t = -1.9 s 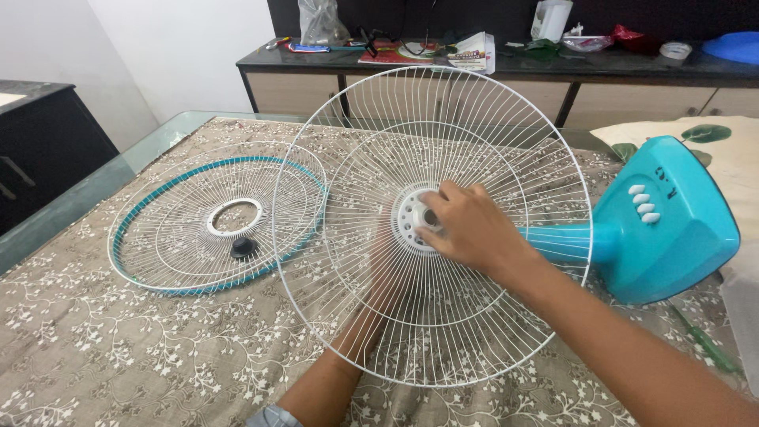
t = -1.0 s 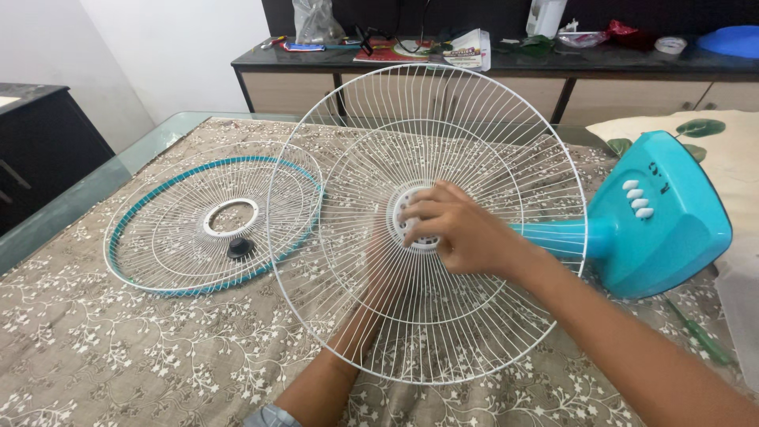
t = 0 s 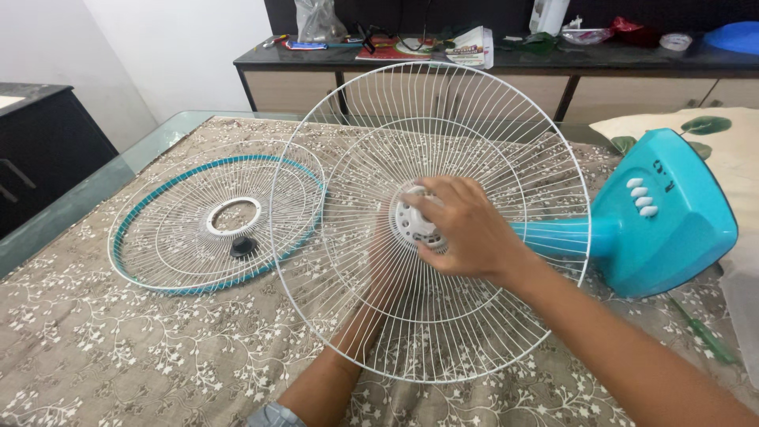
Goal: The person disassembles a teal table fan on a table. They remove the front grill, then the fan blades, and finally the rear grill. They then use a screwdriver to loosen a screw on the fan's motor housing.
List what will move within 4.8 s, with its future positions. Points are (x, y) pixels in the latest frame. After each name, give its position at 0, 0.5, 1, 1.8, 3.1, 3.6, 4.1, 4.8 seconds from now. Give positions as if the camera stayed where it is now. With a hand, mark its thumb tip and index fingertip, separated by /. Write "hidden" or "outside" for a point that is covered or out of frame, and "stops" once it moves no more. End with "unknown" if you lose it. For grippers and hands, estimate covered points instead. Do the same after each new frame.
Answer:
white wire rear fan grill: (422, 215) (422, 215) (422, 215) (430, 217) hidden hidden outside (706, 224)
teal table fan body with white motor: (555, 237) (555, 239) (555, 238) (544, 239) (533, 236) stops
left hand: (428, 225)/(421, 202) (410, 227)/(417, 214) (424, 231)/(423, 214) (444, 212)/(424, 194) (439, 246)/(380, 201) (437, 246)/(381, 204) (441, 250)/(381, 205) (341, 249)/(336, 242)
right hand: (422, 249)/(405, 206) (422, 247)/(415, 213) (441, 236)/(395, 213) (554, 245)/(598, 230) unknown

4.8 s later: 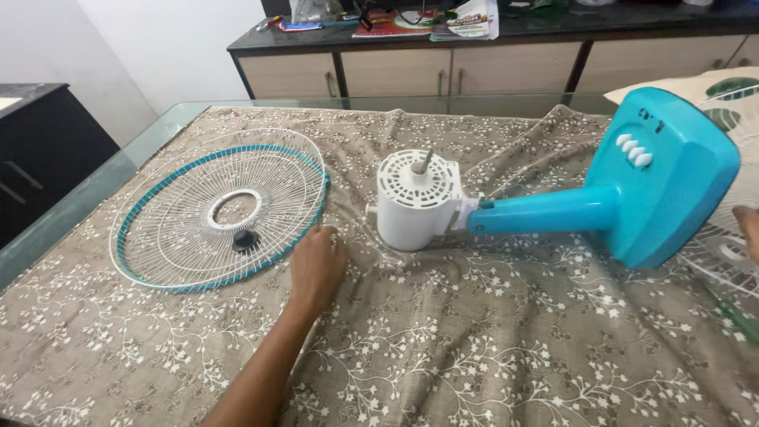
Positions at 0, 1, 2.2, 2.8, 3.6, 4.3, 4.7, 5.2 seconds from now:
teal table fan body with white motor: (540, 212) (547, 209) (470, 166) (477, 164) (496, 173) (503, 178) (490, 176) (490, 175)
left hand: (338, 238)/(332, 230) (342, 225)/(347, 241) (346, 226)/(348, 203) (419, 267)/(378, 214) (481, 304)/(420, 270) (454, 211)/(465, 199) (432, 222)/(438, 214) (457, 228)/(462, 221)

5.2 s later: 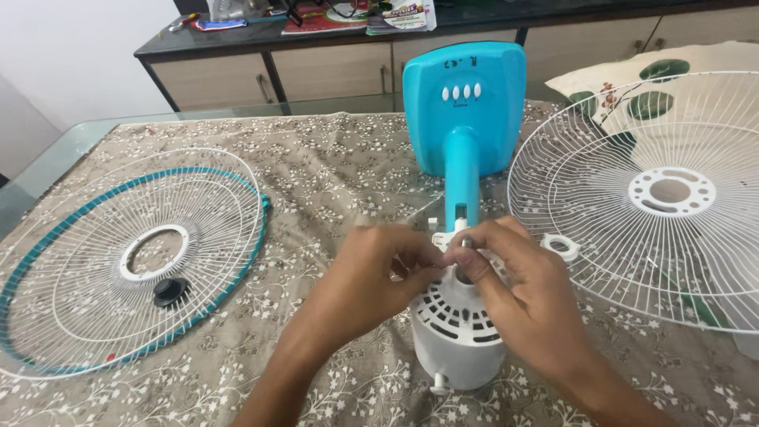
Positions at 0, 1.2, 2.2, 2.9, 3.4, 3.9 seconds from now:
teal table fan body with white motor: (463, 190) (473, 170) (468, 171) (473, 178) (479, 182) (481, 183)
left hand: (435, 273)/(440, 262) (453, 262)/(457, 247) (445, 277)/(447, 268) (472, 312)/(473, 303) (470, 314)/(482, 309) (473, 311)/(480, 305)
right hand: (459, 255)/(451, 257) (486, 241)/(476, 252) (480, 244)/(470, 257) (487, 235)/(475, 249) stops

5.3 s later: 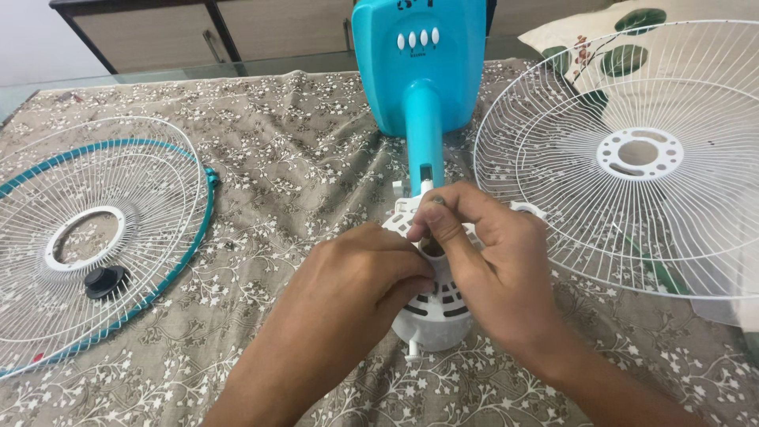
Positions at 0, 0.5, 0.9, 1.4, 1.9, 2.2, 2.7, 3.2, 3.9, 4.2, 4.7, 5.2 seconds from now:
teal table fan body with white motor: (425, 149) (427, 150) (429, 152) (433, 149) (436, 152) (444, 150) (445, 151) (445, 149) (443, 153) (439, 156) stops
left hand: (422, 288)/(423, 281) (416, 287)/(419, 279) (429, 294)/(439, 279) (429, 297)/(443, 284) (432, 303)/(447, 287) (428, 307)/(443, 288) (430, 299)/(443, 280) (438, 302)/(440, 287) (433, 296)/(441, 278) (429, 307)/(444, 282) (417, 292)/(423, 280) (435, 302)/(430, 293)

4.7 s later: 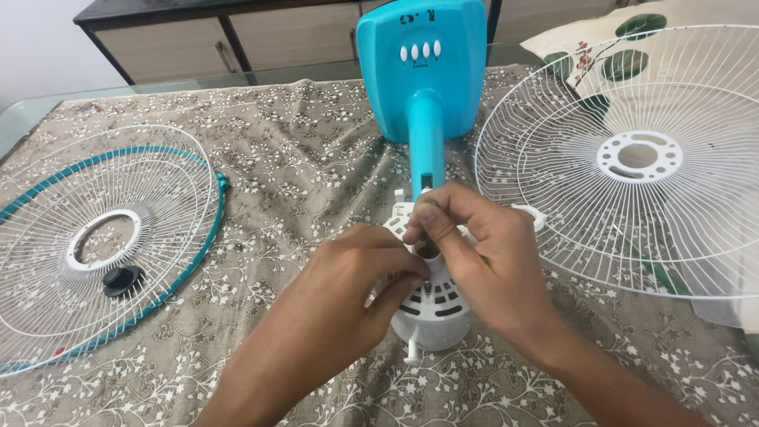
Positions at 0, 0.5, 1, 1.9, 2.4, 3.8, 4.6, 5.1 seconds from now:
left hand: (412, 288)/(417, 277) (428, 297)/(424, 289) (415, 296)/(434, 278) (429, 336)/(427, 280) (423, 317)/(428, 285) (425, 302)/(432, 277) (424, 302)/(432, 279) (421, 290)/(430, 272)

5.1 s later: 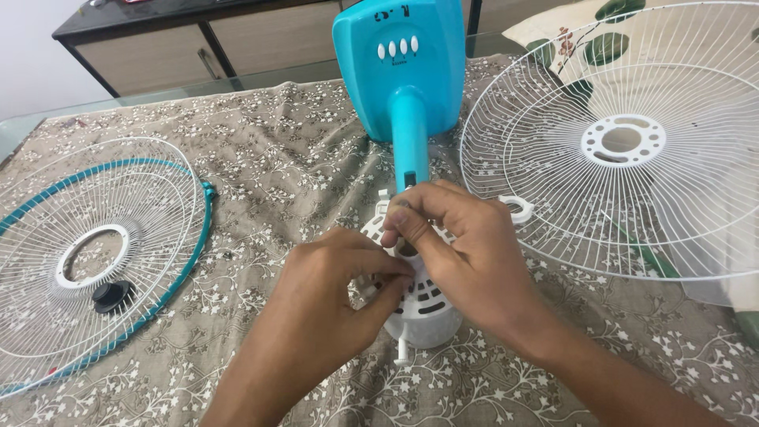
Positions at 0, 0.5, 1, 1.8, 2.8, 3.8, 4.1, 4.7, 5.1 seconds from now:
teal table fan body with white motor: (410, 155) (410, 156) (411, 155) (408, 158) (393, 181) (402, 165) (406, 162) stops
left hand: (398, 292)/(407, 273) (403, 297)/(406, 279) (402, 285)/(404, 270) (403, 296)/(407, 284) (433, 265)/(434, 224) (440, 247)/(443, 236) (441, 239)/(436, 245) (431, 224)/(441, 251) (431, 226)/(433, 251)
right hand: (395, 216)/(390, 233) (394, 217)/(388, 230) (395, 213)/(388, 226) (395, 214)/(391, 220) (472, 287)/(473, 260) (477, 288)/(469, 265) (473, 296)/(468, 271) (470, 300)/(462, 272) (466, 300)/(459, 277)

